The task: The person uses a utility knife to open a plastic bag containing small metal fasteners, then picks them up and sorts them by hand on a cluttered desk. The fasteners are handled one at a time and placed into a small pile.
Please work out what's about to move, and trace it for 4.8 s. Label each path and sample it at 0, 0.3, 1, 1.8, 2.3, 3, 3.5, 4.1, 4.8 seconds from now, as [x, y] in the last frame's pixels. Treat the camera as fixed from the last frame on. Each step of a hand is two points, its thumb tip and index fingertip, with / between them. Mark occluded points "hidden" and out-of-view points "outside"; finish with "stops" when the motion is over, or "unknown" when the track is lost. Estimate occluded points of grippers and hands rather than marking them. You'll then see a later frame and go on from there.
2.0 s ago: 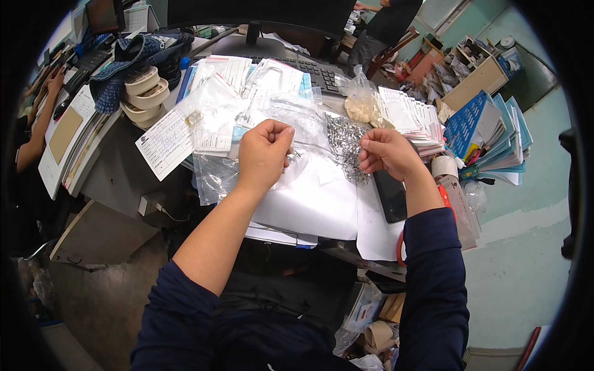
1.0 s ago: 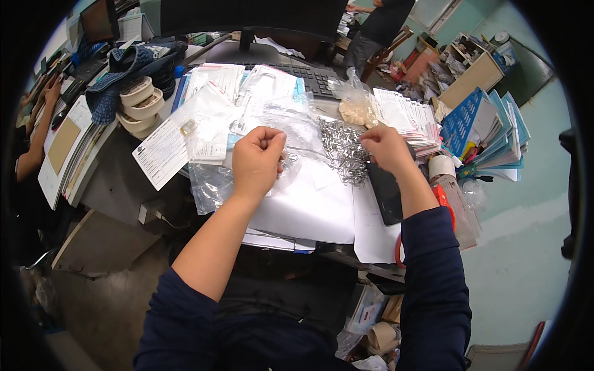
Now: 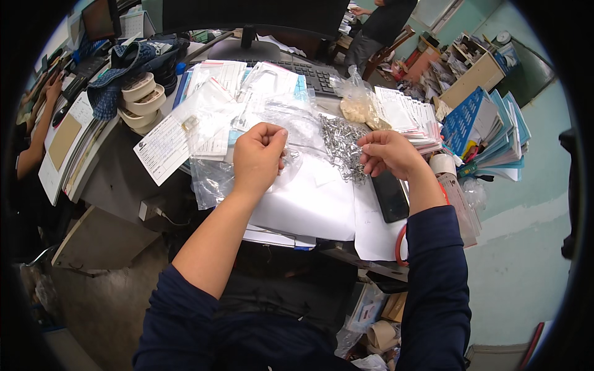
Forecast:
small silver metal fastener: hidden hidden hidden [351, 146] [363, 136] [303, 131] hidden hidden hidden
right hand: [364, 146]/[362, 147] [362, 138]/[359, 142] [311, 125]/[306, 124] [353, 150]/[354, 149] [361, 138]/[363, 142] [308, 128]/[311, 135] [338, 150]/[340, 144] [358, 143]/[365, 148] [356, 155]/[355, 152]

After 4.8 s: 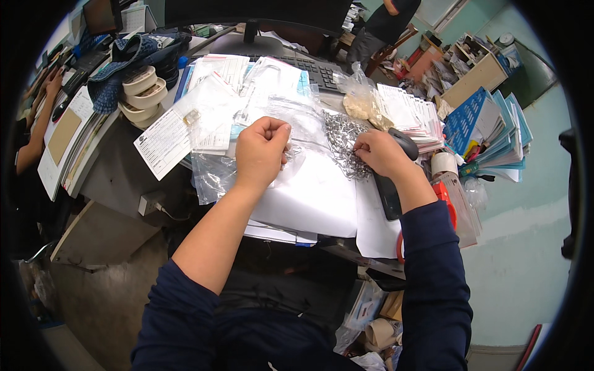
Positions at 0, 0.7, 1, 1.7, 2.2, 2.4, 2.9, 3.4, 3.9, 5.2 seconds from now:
small silver metal fastener: hidden [354, 154] [364, 149] [307, 128] hidden hidden hidden hidden hidden hidden
small silver metal fastener: hidden hidden hidden hidden hidden hidden [343, 147] [354, 136] hidden hidden
right hand: [359, 153]/[359, 150] [357, 156]/[359, 154] [367, 154]/[371, 155] [315, 128]/[319, 131] [341, 150]/[341, 143] [353, 143]/[355, 144] [352, 145]/[349, 144] [357, 138]/[357, 144] [332, 121]/[326, 119] [317, 122]/[320, 129]

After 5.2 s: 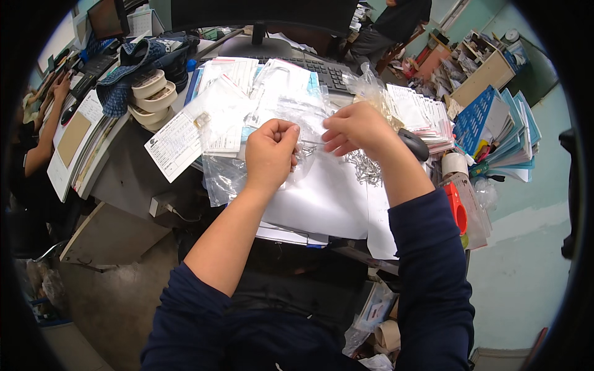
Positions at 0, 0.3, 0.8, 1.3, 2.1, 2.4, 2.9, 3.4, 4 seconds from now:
small silver metal fastener: hidden hidden [364, 141] [331, 117] hidden hidden hidden hidden hidden
small silver metal fastener: hidden hidden hidden hidden [365, 134] [340, 117] hidden hidden hidden
right hand: [327, 123]/[329, 130] [361, 154]/[363, 150] [366, 144]/[368, 147] [339, 124]/[343, 130] [364, 136]/[368, 143] [342, 120]/[346, 124] [361, 153]/[362, 152] [334, 117]/[334, 123] [362, 150]/[362, 152]

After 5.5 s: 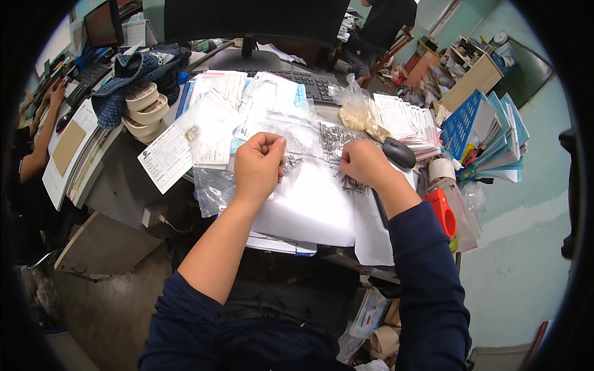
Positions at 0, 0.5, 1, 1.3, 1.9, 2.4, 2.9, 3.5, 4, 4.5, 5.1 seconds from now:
small silver metal fastener: [341, 167] [356, 142] [341, 143] hidden hidden hidden hidden hidden hidden hidden hidden
small silver metal fastener: hidden hidden hidden hidden hidden hidden hidden hidden [345, 154] [355, 151] [359, 144]
right hand: [346, 164]/[348, 162] [355, 149]/[355, 152] [342, 148]/[345, 151] [323, 121]/[322, 124] [340, 159]/[340, 154] [351, 154]/[350, 154] [351, 151]/[352, 154] [341, 134]/[341, 130] [346, 156]/[349, 157] [358, 151]/[359, 155] [359, 145]/[361, 147]

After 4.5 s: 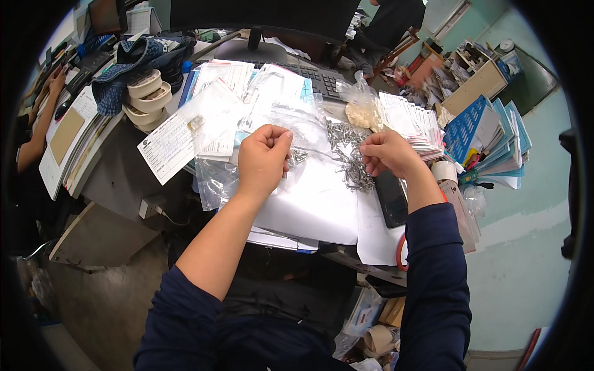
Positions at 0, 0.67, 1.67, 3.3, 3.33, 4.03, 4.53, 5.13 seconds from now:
small silver metal fastener: hidden hidden hidden hidden hidden hidden [344, 159] [352, 140]
right hand: [362, 148]/[363, 152] [363, 143]/[365, 144] [353, 152]/[354, 151] [325, 143]/[327, 150] [311, 143]/[314, 149] [344, 159]/[348, 155] [348, 159]/[350, 158] [352, 142]/[354, 147]

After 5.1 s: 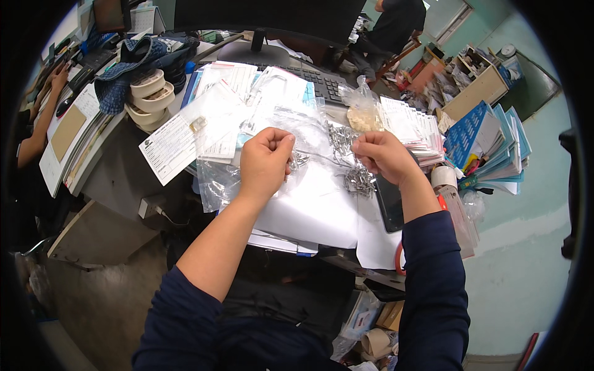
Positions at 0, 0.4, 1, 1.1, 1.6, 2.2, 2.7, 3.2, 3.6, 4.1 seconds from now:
small silver metal fastener: hidden hidden [348, 157] [352, 151] [341, 124] hidden hidden hidden hidden hidden
small silver metal fastener: hidden hidden hidden hidden hidden [340, 156] [359, 148] [361, 145] [362, 137] [353, 143]
right hand: [353, 147]/[356, 151] [348, 136]/[350, 139] [349, 158]/[350, 156] [353, 153]/[354, 157] [342, 132]/[341, 131] [343, 159]/[344, 154] [360, 150]/[358, 152] [364, 152]/[359, 144] [363, 144]/[360, 133] [354, 146]/[352, 139]

